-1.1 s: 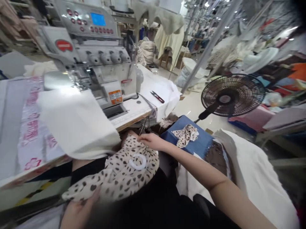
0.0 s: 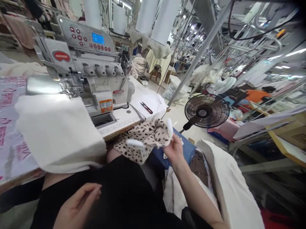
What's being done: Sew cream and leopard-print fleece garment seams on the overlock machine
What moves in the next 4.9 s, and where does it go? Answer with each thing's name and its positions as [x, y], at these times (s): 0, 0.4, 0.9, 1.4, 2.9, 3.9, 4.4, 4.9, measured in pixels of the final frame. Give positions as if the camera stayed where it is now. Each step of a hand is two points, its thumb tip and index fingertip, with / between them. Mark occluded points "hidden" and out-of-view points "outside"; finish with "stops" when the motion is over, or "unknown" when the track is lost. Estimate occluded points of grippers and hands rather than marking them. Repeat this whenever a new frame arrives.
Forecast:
leopard-print fleece piece with white-trimmed ears: [144, 140] [138, 162] [141, 158] [141, 155] [133, 159] [156, 181] [154, 174] outside
left hand: [101, 192]/[99, 188] [124, 160]/[140, 168] [119, 157]/[121, 147] [122, 156]/[124, 146] [124, 161]/[124, 152] [139, 184]/[144, 164] [87, 201]/[88, 194] outside
right hand: [166, 133]/[162, 130] [149, 161]/[146, 150] [156, 156]/[157, 156] [160, 159]/[160, 156] [148, 173]/[153, 155] [154, 181]/[148, 176] [179, 154]/[168, 151] [102, 210]/[100, 206]

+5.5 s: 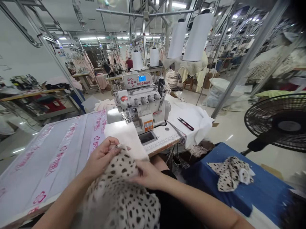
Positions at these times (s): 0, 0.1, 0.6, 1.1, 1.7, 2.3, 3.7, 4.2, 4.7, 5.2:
leopard-print fleece piece with white-trimmed ears: [122, 191] [120, 185] [125, 163] [125, 158] [125, 157] [129, 159] [126, 153] [128, 152] [125, 154] [124, 154]
left hand: [120, 148]/[119, 145] [120, 137]/[120, 136] [127, 125]/[126, 128] [127, 126]/[124, 127] [126, 125]/[128, 126] [133, 132]/[132, 122] [125, 124]/[123, 127] [125, 125]/[123, 129] [124, 123]/[123, 127] [123, 122]/[122, 125]
right hand: [130, 180]/[129, 170] [130, 175]/[132, 176] [133, 162]/[138, 167] [133, 164]/[141, 169] [132, 162]/[141, 168] [132, 157]/[141, 164] [135, 162]/[141, 163] [132, 124]/[133, 125] [132, 122]/[133, 124] [135, 125]/[135, 126]

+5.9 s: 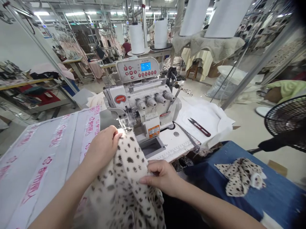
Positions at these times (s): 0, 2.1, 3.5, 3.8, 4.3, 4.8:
leopard-print fleece piece with white-trimmed ears: [123, 183] [84, 173] [80, 192] [100, 201] [113, 203] [117, 215]
cream fleece panel: hidden [134, 166] [134, 188] [142, 203] outside [152, 221]
left hand: [120, 133]/[115, 139] [56, 149]/[51, 144] outside outside outside unknown
right hand: [138, 181]/[157, 181] [129, 206]/[126, 208] [139, 228]/[134, 210] outside outside outside

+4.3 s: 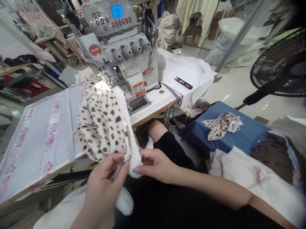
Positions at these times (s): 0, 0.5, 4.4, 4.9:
leopard-print fleece piece with white-trimmed ears: [102, 124] [103, 124] [88, 101] [92, 105]
cream fleece panel: [131, 140] [133, 133] hidden hidden
right hand: [132, 172]/[141, 169] [137, 163]/[138, 167] [124, 120]/[126, 122] [133, 120]/[131, 122]

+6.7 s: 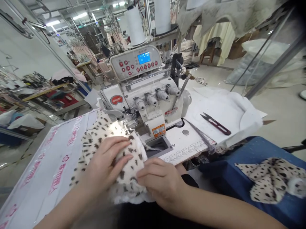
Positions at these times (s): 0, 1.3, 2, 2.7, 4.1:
leopard-print fleece piece with white-trimmed ears: [110, 156] [117, 142] [119, 147] [112, 157] [112, 145]
cream fleece panel: [134, 198] [138, 151] [142, 158] [140, 198] [144, 180]
left hand: [127, 152]/[130, 142] [130, 148]/[126, 143] [138, 149]/[135, 146] [127, 147]/[134, 141] [116, 137]/[110, 130]
right hand: [146, 178]/[138, 186] [134, 184]/[130, 186] [141, 184]/[139, 187] [144, 177]/[138, 180] [142, 145]/[136, 140]

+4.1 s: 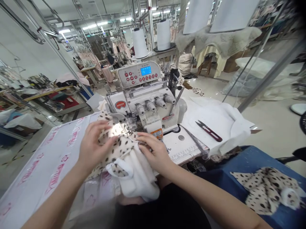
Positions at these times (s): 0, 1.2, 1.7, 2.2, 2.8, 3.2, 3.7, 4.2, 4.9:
leopard-print fleece piece with white-trimmed ears: [114, 145] [113, 146] [114, 145] [113, 138] [110, 138] [112, 141] [105, 134] [107, 136] [111, 134]
cream fleece panel: [141, 178] [135, 172] [139, 185] [141, 178] [138, 182] [135, 184] [134, 173] [137, 175] [139, 175]
left hand: [118, 138]/[112, 131] [116, 165]/[122, 151] [130, 166]/[136, 154] [120, 153]/[125, 147] [124, 159]/[119, 152] [132, 160]/[137, 153] [126, 149]/[132, 143] [125, 145]/[126, 141] [127, 146]/[130, 141]
right hand: [141, 146]/[136, 141] [129, 171]/[123, 169] [132, 176]/[132, 174] [139, 157]/[136, 160] [126, 166]/[126, 160] [131, 168]/[130, 174] [134, 159]/[136, 166] [131, 162]/[137, 169] [130, 164]/[138, 172]

